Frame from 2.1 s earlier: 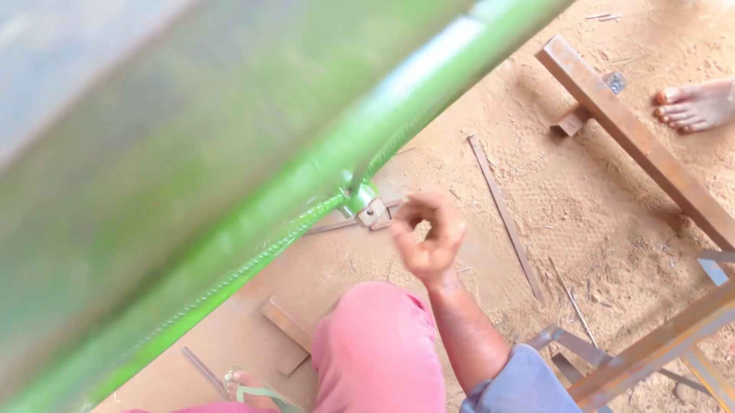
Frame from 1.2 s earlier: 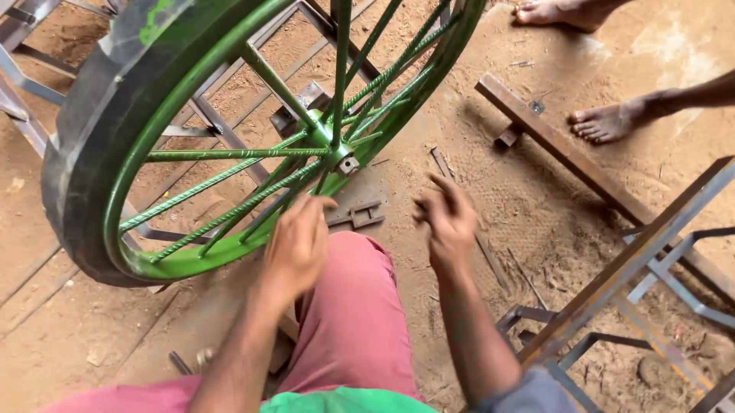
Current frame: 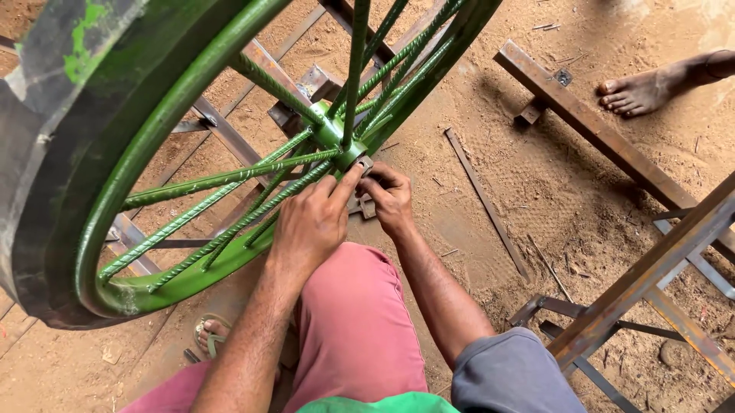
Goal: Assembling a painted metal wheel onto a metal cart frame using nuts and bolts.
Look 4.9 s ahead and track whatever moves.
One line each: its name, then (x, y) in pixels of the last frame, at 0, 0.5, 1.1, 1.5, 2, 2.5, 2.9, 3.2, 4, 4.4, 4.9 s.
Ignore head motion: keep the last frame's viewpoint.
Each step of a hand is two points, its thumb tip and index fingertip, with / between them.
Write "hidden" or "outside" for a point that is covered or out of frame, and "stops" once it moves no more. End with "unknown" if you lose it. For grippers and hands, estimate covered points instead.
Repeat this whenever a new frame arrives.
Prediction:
long fork-headed steel wrench: (354, 208) (354, 208) (354, 208) (354, 208) (354, 208) (354, 208) (354, 208) (354, 208) (354, 208) (350, 154) (413, 143)
square steel axle nut: (364, 164) (364, 166) (366, 160) (370, 158) (385, 153) (403, 166) (394, 166) (392, 168) (381, 116) stops
thin metal locking pin: (365, 176) (392, 169) hidden hidden hidden hidden hidden hidden hidden hidden hidden
left hand: (339, 199)/(355, 162) (338, 196)/(346, 167) (348, 250)/(362, 230) (352, 248)/(363, 230) (320, 224)/(333, 214) (338, 233)/(357, 226) (355, 212)/(375, 208) (360, 203)/(377, 202) (344, 178)/(343, 195) (295, 176)/(298, 196) (326, 153)/(330, 154)
right hand: (363, 176)/(360, 169) (382, 172)/(383, 163) (365, 157)/(361, 175) (378, 151)/(365, 178) (417, 172)/(407, 182) (407, 166)/(401, 183) (395, 162)/(387, 178) (389, 167)/(384, 183) (374, 161)/(374, 169) (360, 157)/(364, 173) (408, 174)/(402, 171)

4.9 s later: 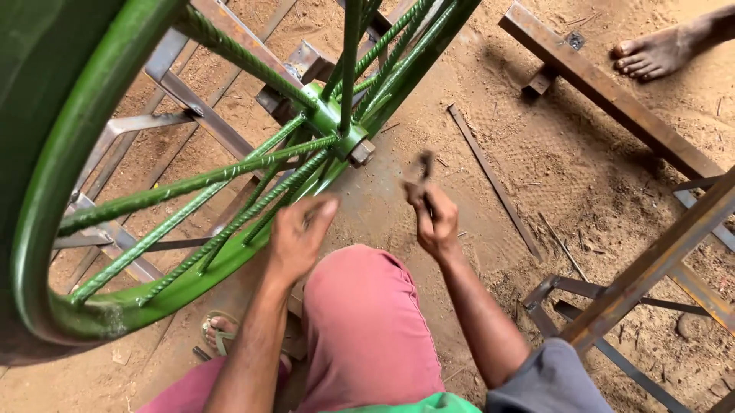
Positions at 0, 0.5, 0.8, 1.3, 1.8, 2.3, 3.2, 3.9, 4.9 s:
long fork-headed steel wrench: (423, 195) (414, 186) (413, 187) (418, 181) (426, 150) (477, 112) (412, 168) (377, 239) hidden
square steel axle nut: (362, 153) (364, 165) (360, 166) (362, 166) (365, 166) (367, 155) (341, 177) (326, 187) hidden
left hand: (328, 204)/(333, 200) (350, 171)/(354, 180) (352, 175)/(353, 186) (356, 175)/(353, 196) (364, 175)/(357, 194) (360, 173)/(348, 178) (328, 191)/(334, 202) (315, 198)/(308, 222) (292, 253)/(303, 248)
right hand: (418, 197)/(411, 194) (400, 184)/(398, 177) (391, 184)/(392, 176) (396, 183)/(388, 172) (384, 168)/(382, 156) (409, 131)/(416, 120) (388, 163)/(391, 155) (378, 226)/(382, 221) (369, 213)/(375, 200)

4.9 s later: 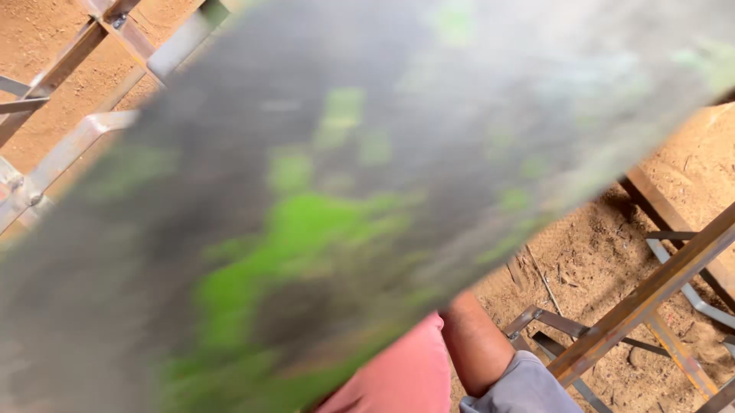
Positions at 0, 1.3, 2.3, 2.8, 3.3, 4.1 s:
square steel axle nut: hidden (419, 144) (420, 162) (415, 162) (409, 162) (403, 151)
thin metal locking pin: hidden (405, 191) (460, 183) (434, 159) (459, 143) (395, 166)
left hand: (361, 218)/(370, 217) (400, 202)/(417, 166) (405, 165)/(409, 172) (394, 167)/(403, 166) (400, 178)/(400, 181) (393, 177)/(407, 146)
right hand: (404, 215)/(413, 206) (413, 206)/(413, 199) (474, 188)/(469, 188) (454, 163)/(459, 157) (457, 152)/(461, 148) (399, 173)/(392, 174)

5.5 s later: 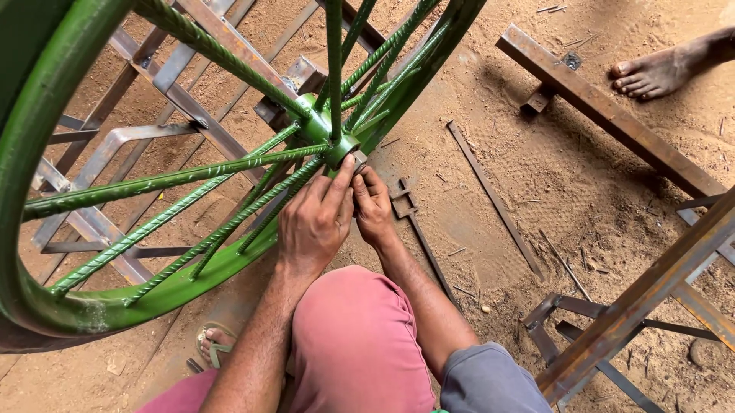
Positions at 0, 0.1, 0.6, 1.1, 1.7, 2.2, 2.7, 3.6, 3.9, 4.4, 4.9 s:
square steel axle nut: (357, 159) (357, 158) (354, 163) (353, 169) (346, 176) (323, 193) (329, 195) (330, 196) (329, 199) (317, 201) (312, 203)
thin metal locking pin: (358, 171) (358, 170) (356, 173) (355, 177) (348, 196) (341, 215) (341, 217) (350, 187) (324, 185) (309, 199) (313, 201)
left hand: (349, 191)/(350, 155) (348, 191)/(349, 155) (348, 191)/(346, 158) (347, 194)/(342, 164) (333, 199)/(332, 196) (312, 205)/(319, 204) (318, 207)/(326, 204) (322, 205)/(328, 201) (318, 207)/(327, 200) (305, 211)/(312, 203) (304, 213)/(307, 207)
right hand: (358, 176)/(346, 174) (359, 175)/(347, 173) (357, 177)/(349, 180) (356, 173)/(348, 167) (354, 179)/(349, 177) (338, 218)/(335, 201) (337, 227)/(335, 201) (351, 183)/(343, 179) (326, 187)/(321, 172) (303, 204)/(294, 194) (299, 207)/(318, 194)

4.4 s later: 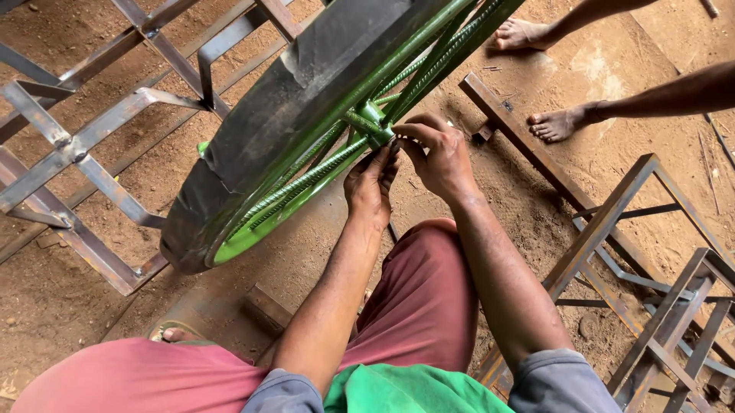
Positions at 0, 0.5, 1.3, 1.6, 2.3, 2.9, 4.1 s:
left hand: (383, 149)/(383, 145) (379, 152)/(377, 148) (377, 153)/(373, 149) (377, 154)/(371, 149) (379, 152)/(375, 147) (427, 164)/(429, 158) (395, 174)/(399, 165)
right hand: (399, 140)/(394, 130) (388, 144)/(402, 136) (412, 148)/(403, 144) (416, 156)/(399, 147) (401, 147)/(401, 133) (448, 162)/(463, 137) (292, 160)/(289, 144)

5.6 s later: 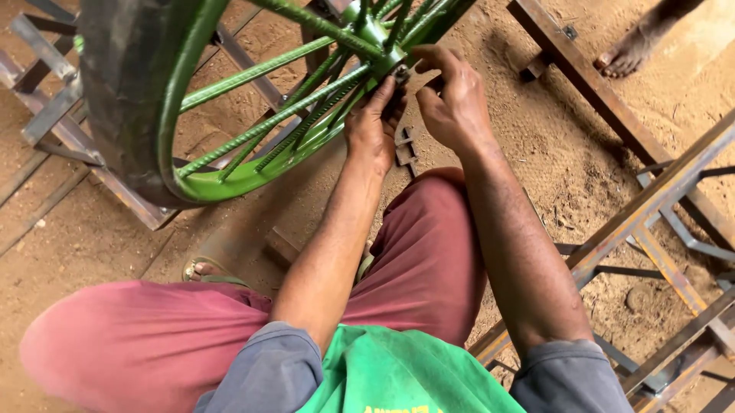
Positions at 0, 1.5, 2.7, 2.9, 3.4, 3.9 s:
square steel axle nut: (401, 73) (429, 66) (431, 68) (424, 65) (426, 64) hidden
thin metal locking pin: (403, 71) (430, 61) (436, 64) (430, 60) (431, 61) hidden
left hand: (389, 83)/(385, 78) (419, 80)/(421, 89) (418, 84)/(417, 78) (413, 83)/(412, 76) stops
right hand: (432, 91)/(415, 78) (433, 66)/(440, 62) (438, 66)/(444, 61) (432, 62)/(442, 50) (429, 64)/(445, 58) (427, 61)/(445, 56)

